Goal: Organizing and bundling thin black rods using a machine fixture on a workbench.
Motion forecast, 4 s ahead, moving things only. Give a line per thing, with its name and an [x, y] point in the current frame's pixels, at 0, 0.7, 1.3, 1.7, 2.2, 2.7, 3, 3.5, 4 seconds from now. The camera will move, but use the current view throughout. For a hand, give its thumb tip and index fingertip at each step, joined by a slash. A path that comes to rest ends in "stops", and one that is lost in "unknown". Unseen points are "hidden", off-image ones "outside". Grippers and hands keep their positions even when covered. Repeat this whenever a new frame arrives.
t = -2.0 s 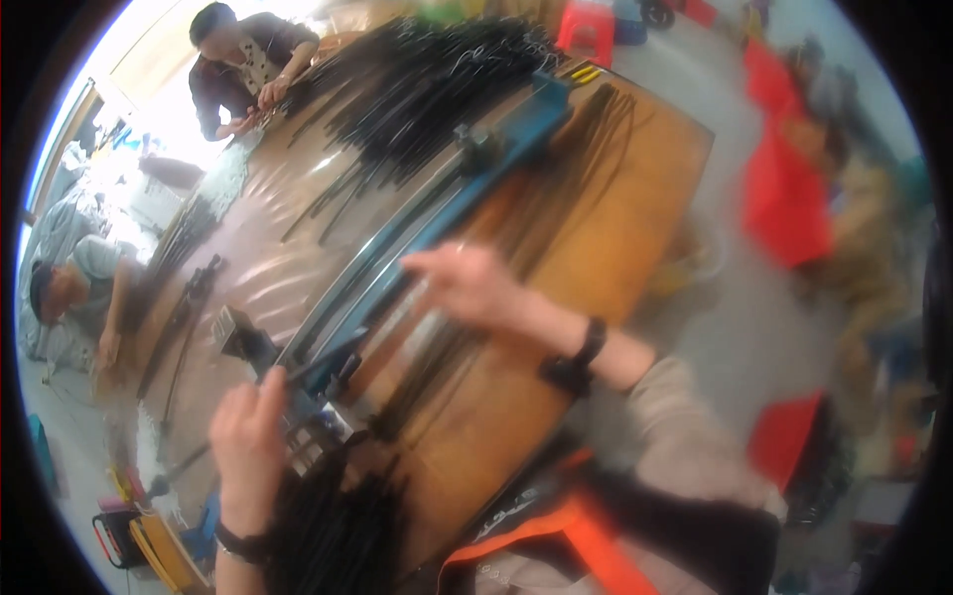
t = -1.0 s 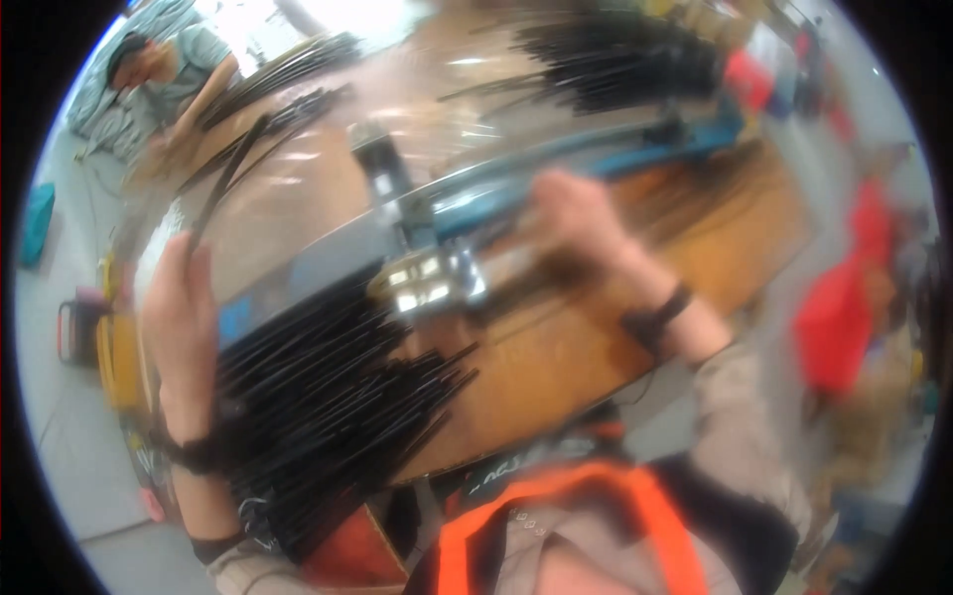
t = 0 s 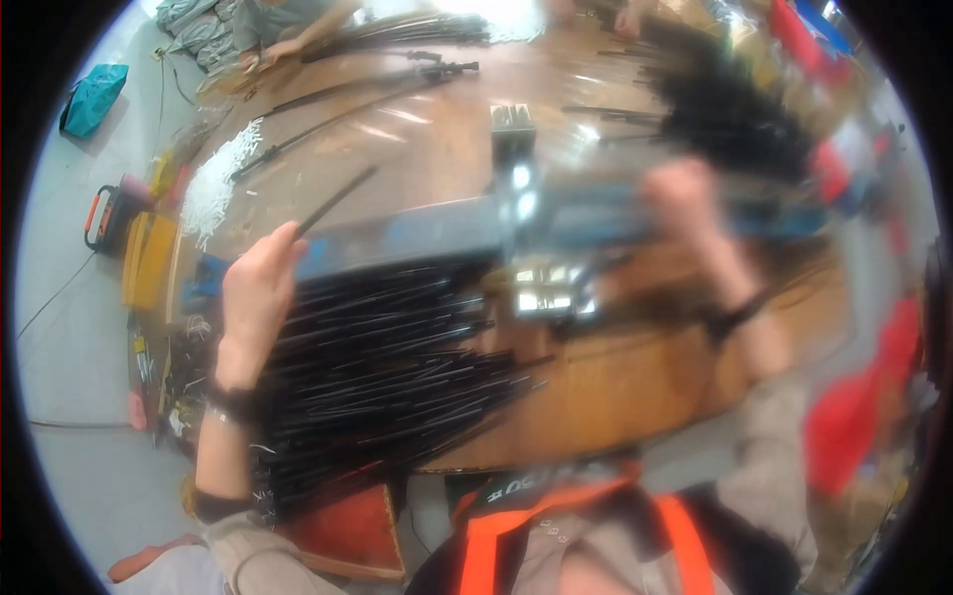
black umbrella shaft rod: [271, 256] [391, 224] [357, 231] [360, 228] [325, 182] [347, 112] stops
black umbrella shaft rod: hidden hidden hidden hidden hidden hidden [387, 375] [404, 370] [487, 332]
long thin coil spring: hidden hidden hidden hidden hidden hidden hidden [672, 323] [728, 314]
metal sliding carriage block: hidden [737, 188] [773, 211] stops
left hand: [303, 244]/[302, 229] [495, 199]/[479, 200] [472, 203]/[468, 208] [473, 204]/[468, 209] [421, 187]/[420, 184] [427, 325]/[416, 320] [490, 372]/[487, 357] [501, 370]/[489, 371] [561, 343]/[547, 343]
right hand: [651, 187]/[651, 189] [727, 195]/[728, 194] [663, 260]/[661, 242] [626, 273]/[624, 254] [603, 350]/[603, 343] [580, 349]/[574, 340] [579, 347]/[567, 339] [578, 384]/[564, 348] [633, 351]/[636, 315]

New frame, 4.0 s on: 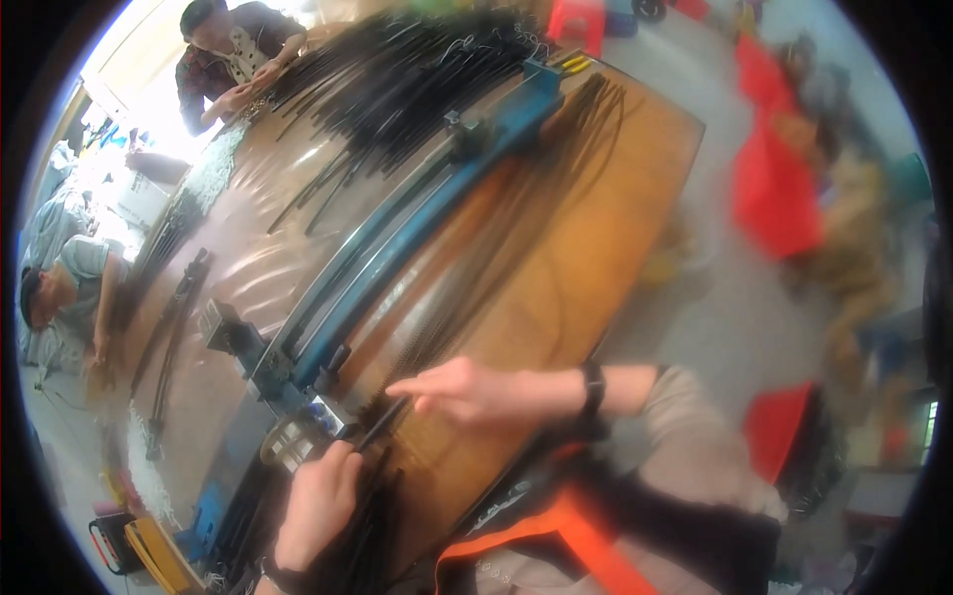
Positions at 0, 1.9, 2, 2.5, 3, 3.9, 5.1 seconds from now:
black umbrella shaft rod: [298, 498] [239, 479] [256, 491] [211, 497] [189, 528] [218, 446] [230, 439]
long thin coil spring: [491, 290] [396, 337] [387, 362] [354, 297] [163, 283] hidden hidden
metal sliding carriage block: [468, 140] [468, 140] [468, 140] [468, 140] [468, 140] [474, 122] [299, 336]
left hand: [356, 460]/[351, 463] [268, 459]/[263, 429] [285, 471]/[281, 438] [213, 489]/[202, 465] [182, 533]/[171, 522] [246, 408]/[242, 408] [255, 386]/[254, 396]
right hand: [424, 410]/[389, 390] [388, 364]/[372, 350] [350, 408]/[328, 392] [385, 312]/[370, 301] [234, 376]/[231, 373] [424, 169]/[419, 167] [397, 341]/[371, 326]

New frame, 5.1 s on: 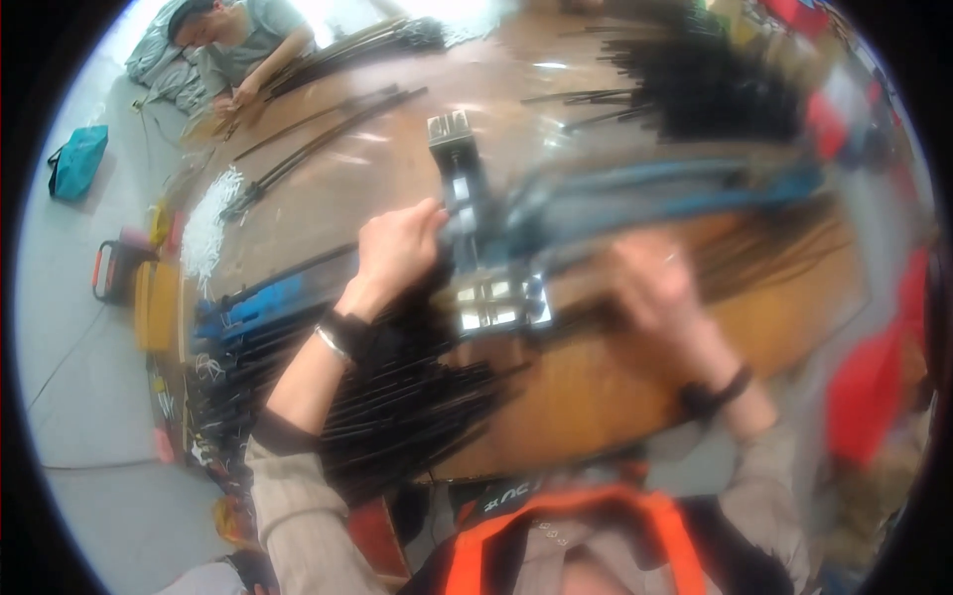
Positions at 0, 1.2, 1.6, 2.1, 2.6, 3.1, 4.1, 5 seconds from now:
black umbrella shaft rod: [350, 247] [334, 187] stops
black umbrella shaft rod: hidden hidden hidden hidden [361, 336] [370, 406] [457, 269] [441, 283]
long thin coil spring: hidden hidden hidden hidden hidden [641, 317] [703, 264] [667, 279]
left hand: [438, 216]/[427, 225] [389, 349]/[377, 346] [444, 370]/[435, 364] [461, 384]/[452, 377] [438, 318]/[443, 302] [419, 404]/[433, 381] [472, 290]/[502, 268] [435, 283]/[475, 260]
right hand: [623, 278]/[619, 249] [559, 358]/[551, 349] [538, 364]/[535, 356] [531, 372]/[527, 358] [525, 390]/[517, 376] [535, 364]/[533, 354] [654, 272]/[659, 236] [606, 286]/[618, 243]

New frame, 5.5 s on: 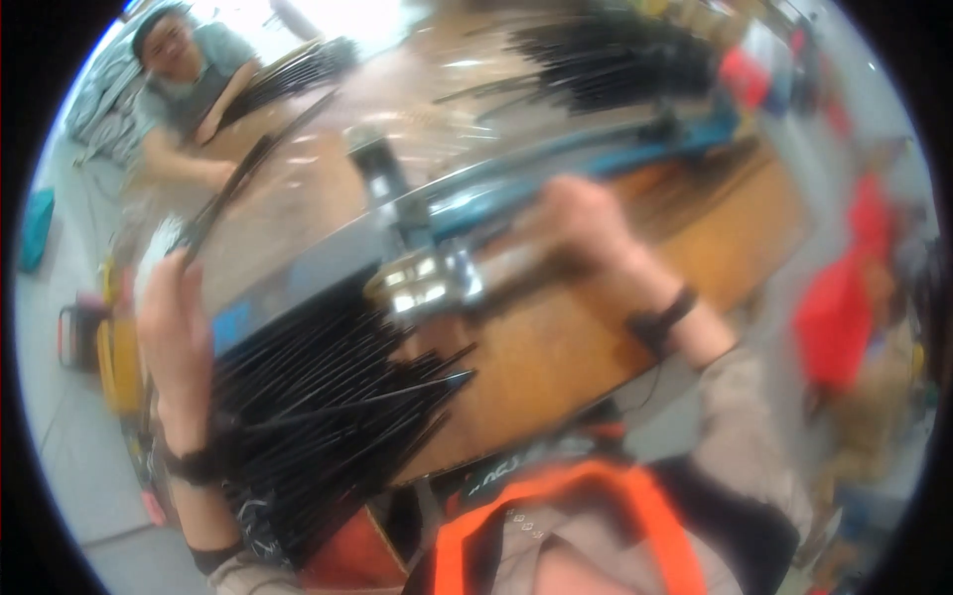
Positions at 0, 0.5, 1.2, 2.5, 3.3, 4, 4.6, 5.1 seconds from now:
black umbrella shaft rod: [186, 260] [186, 350] [225, 317] [277, 260] [263, 259] [227, 228] hidden hidden
black umbrella shaft rod: hidden hidden hidden hidden hidden [341, 420] [379, 392] [420, 206]
long thin coil spring: [476, 82] [324, 75] hidden hidden hidden hidden hidden hidden
long thin coil spring: hidden hidden hidden hidden hidden hidden [596, 288] [650, 194]
metal sliding carriage block: [666, 123] [647, 120] [620, 116] [666, 123] stops
left hand: [190, 277]/[188, 259] [196, 343]/[186, 321] [271, 288]/[273, 273] [356, 225]/[349, 233] [292, 265]/[292, 251] [452, 376]/[444, 367] [458, 364]/[460, 346] [473, 217]/[501, 200]
right hand: [537, 194]/[536, 185] [361, 203]/[354, 194] [583, 131]/[578, 127] [529, 229]/[520, 209] [501, 324]/[491, 315] [516, 341]/[501, 324] [506, 346]/[483, 318] [606, 198]/[611, 170]

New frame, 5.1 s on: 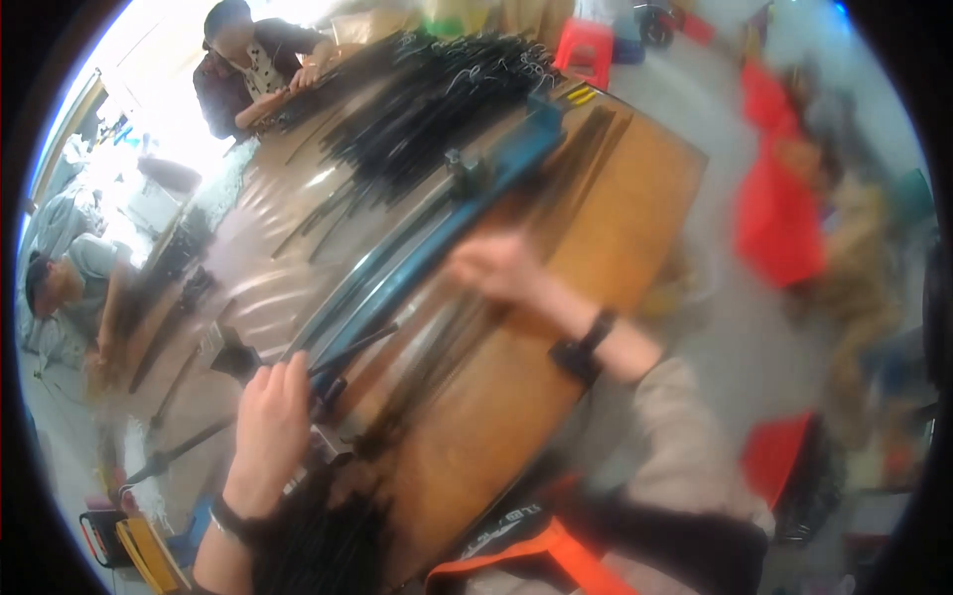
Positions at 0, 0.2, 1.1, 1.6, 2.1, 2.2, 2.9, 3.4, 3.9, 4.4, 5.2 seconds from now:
black umbrella shaft rod: [261, 405] [270, 401] [244, 471] [165, 490] [188, 519] [185, 515] [211, 467] [212, 468] [217, 458] [221, 442] hidden
long thin coil spring: [484, 260] [499, 223] [377, 364] [193, 286] hidden hidden hidden hidden hidden hidden hidden
metal sliding carriage block: [468, 177] [468, 177] [468, 177] [468, 177] [460, 178] [458, 179] [449, 180] [413, 207] [466, 182] stops
left hand: [309, 389]/[321, 366] [320, 372]/[329, 347] [256, 467]/[257, 444] [164, 499]/[152, 482] [185, 520]/[173, 505] [182, 514]/[170, 499] [253, 406]/[248, 411] [259, 403]/[253, 410] [251, 406]/[250, 414] [248, 399]/[246, 403] [351, 532]/[343, 536]
right hand: [441, 289]/[433, 259] [453, 259]/[448, 230] [339, 406]/[318, 369] [259, 374]/[254, 368] [238, 408]/[238, 397] [244, 396]/[243, 390] [441, 196]/[440, 192] [420, 227]/[403, 217] [385, 365]/[365, 351] [369, 379]/[358, 367] [403, 473]/[400, 466]

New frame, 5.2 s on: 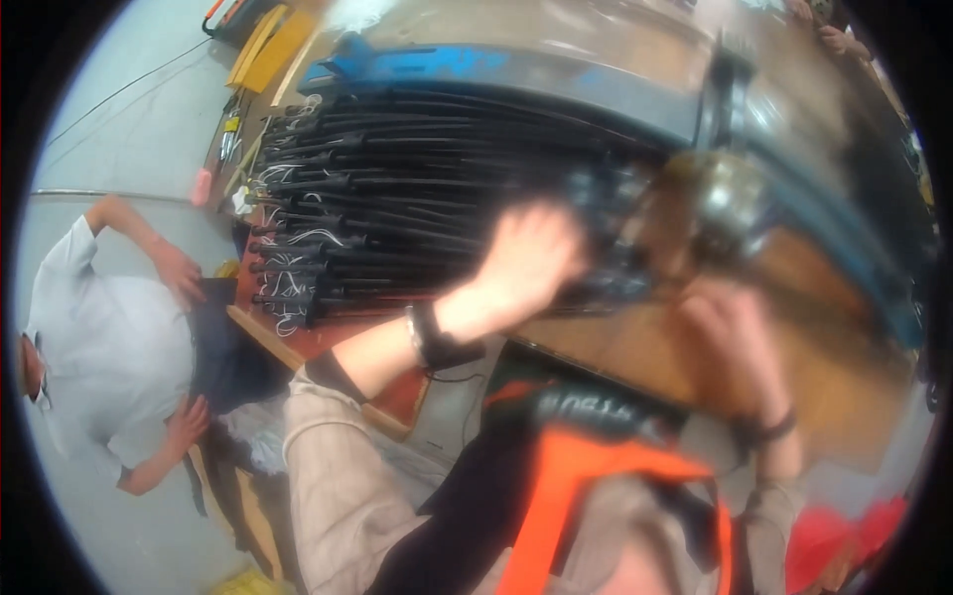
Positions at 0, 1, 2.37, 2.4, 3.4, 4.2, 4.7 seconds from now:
black umbrella shaft rod: [476, 238] [619, 180] [622, 127] [612, 125] [591, 97] [462, 32] [456, 37]
long thin coil spring: hidden [789, 304] [822, 286] [803, 285] [828, 231] [766, 8] hidden
left hand: [574, 265]/[566, 257] [696, 255]/[729, 251] [683, 170]/[718, 158] [676, 177]/[710, 166] [631, 101]/[670, 91] [483, 30]/[476, 17] [487, 37]/[479, 22]
right hand: [687, 307]/[687, 298] [760, 295]/[780, 271] [771, 260]/[782, 254] [759, 267]/[770, 260] [809, 249]/[823, 232] [692, 93]/[688, 84] [684, 84]/[676, 74]

